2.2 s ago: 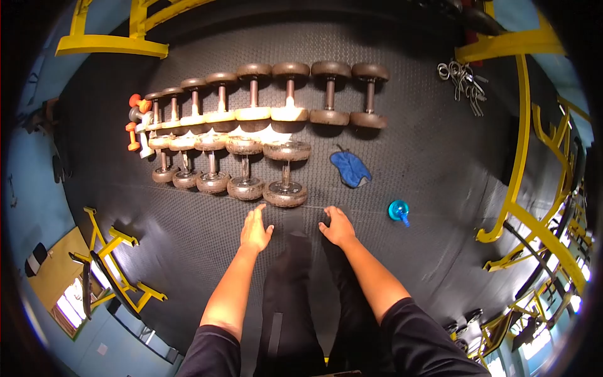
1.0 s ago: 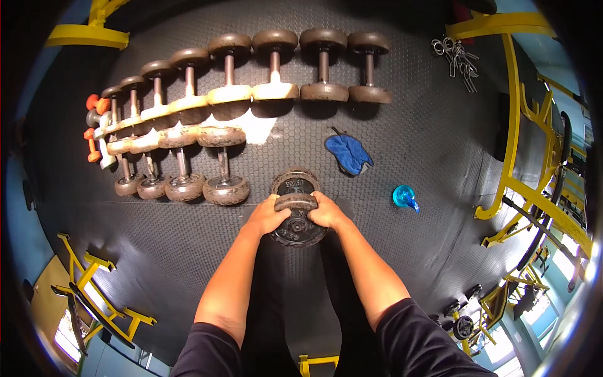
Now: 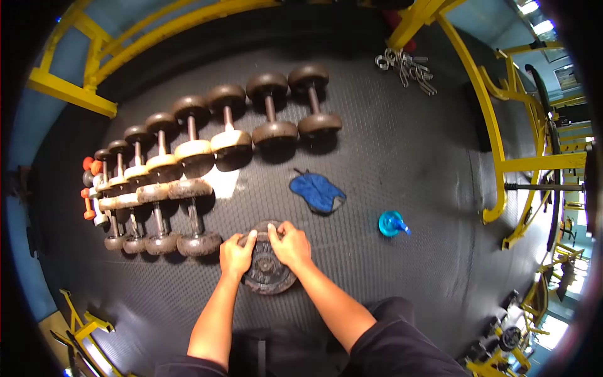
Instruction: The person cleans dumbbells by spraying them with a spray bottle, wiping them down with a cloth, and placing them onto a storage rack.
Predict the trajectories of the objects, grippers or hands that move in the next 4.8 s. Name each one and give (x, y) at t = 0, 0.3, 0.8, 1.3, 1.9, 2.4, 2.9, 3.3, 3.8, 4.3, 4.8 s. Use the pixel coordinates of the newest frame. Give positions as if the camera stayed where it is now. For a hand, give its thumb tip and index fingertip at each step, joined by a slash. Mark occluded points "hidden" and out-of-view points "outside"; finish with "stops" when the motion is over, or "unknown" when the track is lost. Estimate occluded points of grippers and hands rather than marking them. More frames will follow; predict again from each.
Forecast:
blue and grey cloth: (318, 191) (318, 191) (318, 191) (318, 191) (313, 185) (314, 186) (349, 197) (390, 196) (363, 247) (287, 260) (254, 238)
blue spray bottle: (392, 223) (392, 223) (392, 225) (387, 226) (312, 297) (323, 299) (332, 266) (336, 228) (313, 254) stops
left hand: (256, 234)/(241, 237) (251, 235)/(238, 239) (390, 252)/(385, 232) (397, 231)/(381, 216) (319, 300)/(294, 289) (322, 301)/(302, 294) (339, 268)/(320, 256) (347, 231)/(328, 216) (327, 320)/(313, 288) (235, 323)/(211, 300) (225, 326)/(201, 304)
right hand: (270, 227)/(282, 233) (277, 219)/(279, 218) (394, 240)/(393, 230) (400, 241)/(397, 236) (327, 202)/(334, 185) (331, 195)/(335, 190) (373, 185)/(368, 182) (398, 196)/(392, 186) (373, 256)/(355, 245) (293, 291)/(283, 270) (253, 270)/(243, 246)

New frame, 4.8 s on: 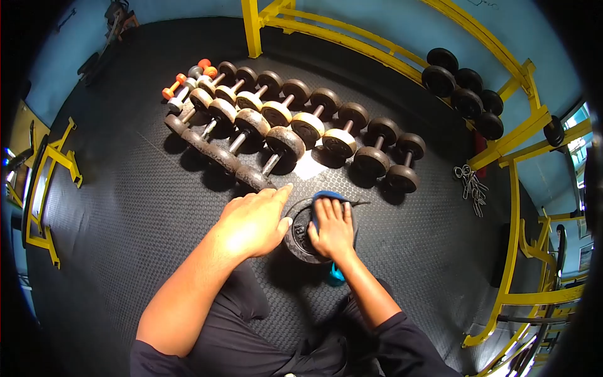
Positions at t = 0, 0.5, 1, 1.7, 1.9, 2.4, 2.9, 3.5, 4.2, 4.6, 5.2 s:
black 10 kg dumbbell: (311, 231) (311, 231) (311, 231) (311, 231) (311, 231) (311, 231) (311, 231) (311, 231) (314, 229) (326, 231) (349, 237)
blue and grey cloth: (331, 202) (334, 231) (322, 234) (322, 237) (325, 234) (311, 227) (298, 249) (330, 228) (359, 271) (362, 298) (376, 294)
blue spray bottle: (336, 274) (336, 274) (336, 274) (336, 274) (336, 274) (336, 274) (336, 274) (336, 274) (347, 261) (363, 283) (364, 289)
left hand: (287, 221)/(282, 188) (289, 218)/(286, 185) (275, 215)/(273, 185) (267, 211)/(265, 183) (256, 214)/(254, 189) (270, 213)/(268, 189) (281, 216)/(282, 186) (271, 259)/(271, 223) (300, 225)/(292, 212) (313, 232)/(299, 213) (373, 249)/(357, 218)
right hand: (310, 224)/(321, 199) (321, 273)/(321, 251) (301, 212)/(312, 190) (331, 228)/(345, 209) (314, 194)/(321, 201) (303, 205)/(317, 200) (309, 246)/(301, 250) (343, 245)/(338, 247) (341, 264)/(362, 268) (349, 290)/(377, 295) (356, 300)/(378, 297)

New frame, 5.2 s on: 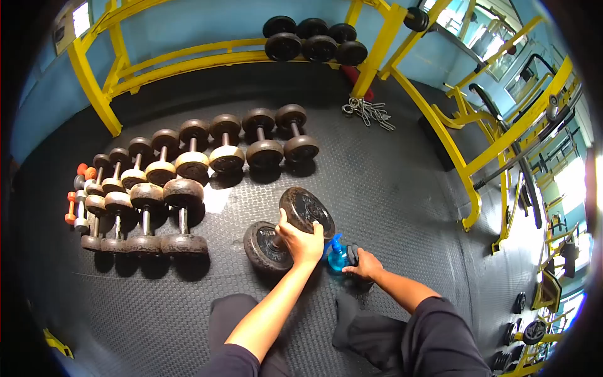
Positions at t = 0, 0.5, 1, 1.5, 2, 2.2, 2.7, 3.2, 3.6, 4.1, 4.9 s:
black 10 kg dumbbell: (288, 231) (313, 223) (314, 224) (314, 224) (314, 224) (314, 224) (314, 224) (315, 229) (315, 239) (319, 220) (314, 220)
blue and grey cloth: (353, 256) (364, 265) (379, 279) (387, 282) (397, 277) (394, 280) (307, 246) (331, 258) (351, 268) (395, 214) (454, 223)
blue spray bottle: (337, 256) (337, 256) (333, 270) (368, 251) (378, 246) (380, 244) (375, 242) (375, 242) (375, 242) (375, 242) (370, 265)
left hand: (315, 224)/(280, 210) (355, 218)/(338, 196) (344, 284)/(326, 251) (375, 247)/(366, 239) (380, 236)/(375, 238) (379, 241)/(367, 241) (268, 205)/(270, 201) (274, 209)/(286, 217) (295, 227)/(290, 234) (301, 215)/(288, 212) (380, 259)/(372, 254)
right hand: (342, 273)/(359, 257) (359, 275)/(365, 264) (388, 273)/(389, 267) (396, 280)/(393, 277) (405, 280)/(403, 271) (403, 274)/(399, 268) (291, 254)/(312, 241) (289, 248)/(305, 245) (335, 243)/(335, 236) (394, 199)/(396, 186) (466, 207)/(465, 204)

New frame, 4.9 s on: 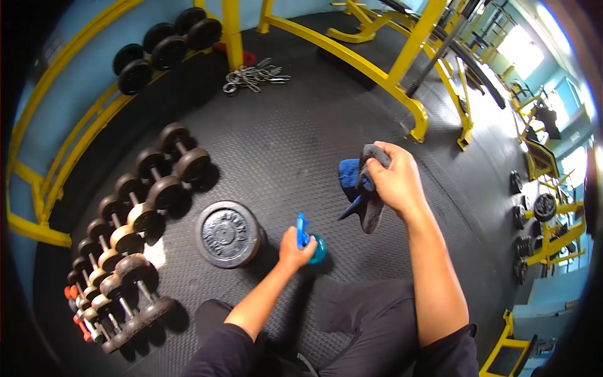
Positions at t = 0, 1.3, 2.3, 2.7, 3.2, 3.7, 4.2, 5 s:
blue and grey cloth: (364, 187) (332, 186) (336, 176) (277, 239) (249, 228) (214, 222) (229, 235) (245, 240)
blue spray bottle: (312, 246) (290, 288) (300, 246) (296, 242) stops
left hand: (314, 240)/(304, 237) (286, 279)/(269, 266) (308, 262)/(283, 220) (257, 268)/(249, 261) (219, 279)/(212, 272) (201, 265)/(206, 253) (178, 265)/(190, 253) (183, 261)/(194, 250)
right hand: (372, 160)/(372, 152) (341, 148)/(352, 125) (375, 152)/(357, 117) (297, 204)/(281, 178) (231, 258)/(255, 225) (189, 259)/(198, 224) (237, 263)/(230, 245) (241, 216)/(252, 204)

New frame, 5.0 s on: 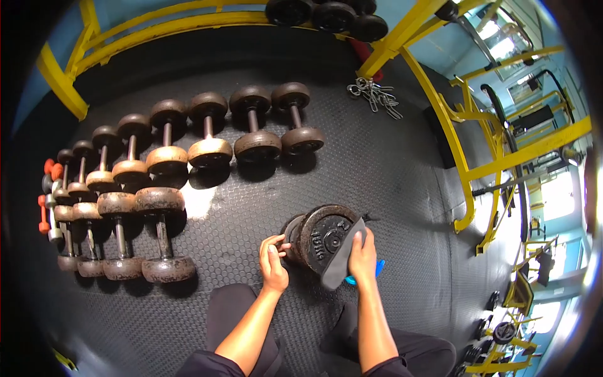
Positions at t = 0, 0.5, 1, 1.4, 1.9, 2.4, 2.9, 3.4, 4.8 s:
black 10 kg dumbbell: (322, 239) (322, 239) (322, 239) (322, 239) (329, 240) (343, 231) (366, 227) (374, 227) (412, 254)
blue and grey cloth: (343, 254) (337, 213) (346, 245) (348, 222) (363, 304) (422, 307) (378, 319) (396, 313) (429, 286)
blue spray bottle: (371, 271) (371, 271) (371, 271) (371, 271) (371, 271) (371, 271) (371, 271) (371, 271) (306, 259)
left hand: (269, 246)/(281, 237) (257, 241)/(266, 232) (258, 243)/(265, 232) (282, 251)/(287, 239) (317, 250)/(294, 229) (323, 225)/(309, 211) (374, 206)/(360, 182) (403, 212)/(383, 189) (305, 256)/(295, 247)
right hand: (359, 234)/(365, 225) (290, 234)/(298, 224) (325, 277)/(350, 253) (357, 210)/(345, 215) (377, 287)/(365, 285) (399, 335)/(399, 327) (369, 343)/(368, 329) (397, 332)/(395, 321) (444, 281)/(434, 282)

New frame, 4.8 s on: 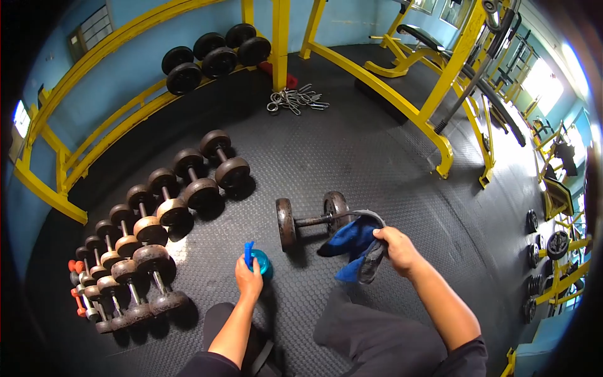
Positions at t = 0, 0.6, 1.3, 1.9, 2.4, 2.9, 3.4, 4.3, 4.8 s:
black 10 kg dumbbell: (312, 221) (310, 203) (311, 204) (321, 213) (322, 215) (322, 212) (325, 221) (331, 222) (324, 212)
blue and grey cloth: (356, 247) (287, 216) (289, 221) (375, 244) (340, 228) (340, 215) (340, 259) (290, 220) (299, 243)
left hand: (255, 260)/(245, 256) (273, 228)/(279, 218) (265, 229)/(282, 228) (290, 212)/(275, 204) (293, 237)/(277, 225) (292, 229)/(278, 217) (281, 216)/(275, 215) (277, 218)/(279, 218) (278, 197)/(286, 204)
right hand: (372, 235)/(364, 240) (283, 231)/(279, 211) (282, 233)/(289, 214) (360, 260)/(363, 240) (321, 207)/(325, 211) (335, 230)/(348, 208) (329, 270)/(330, 268) (284, 209)/(291, 210) (283, 253)/(293, 234)

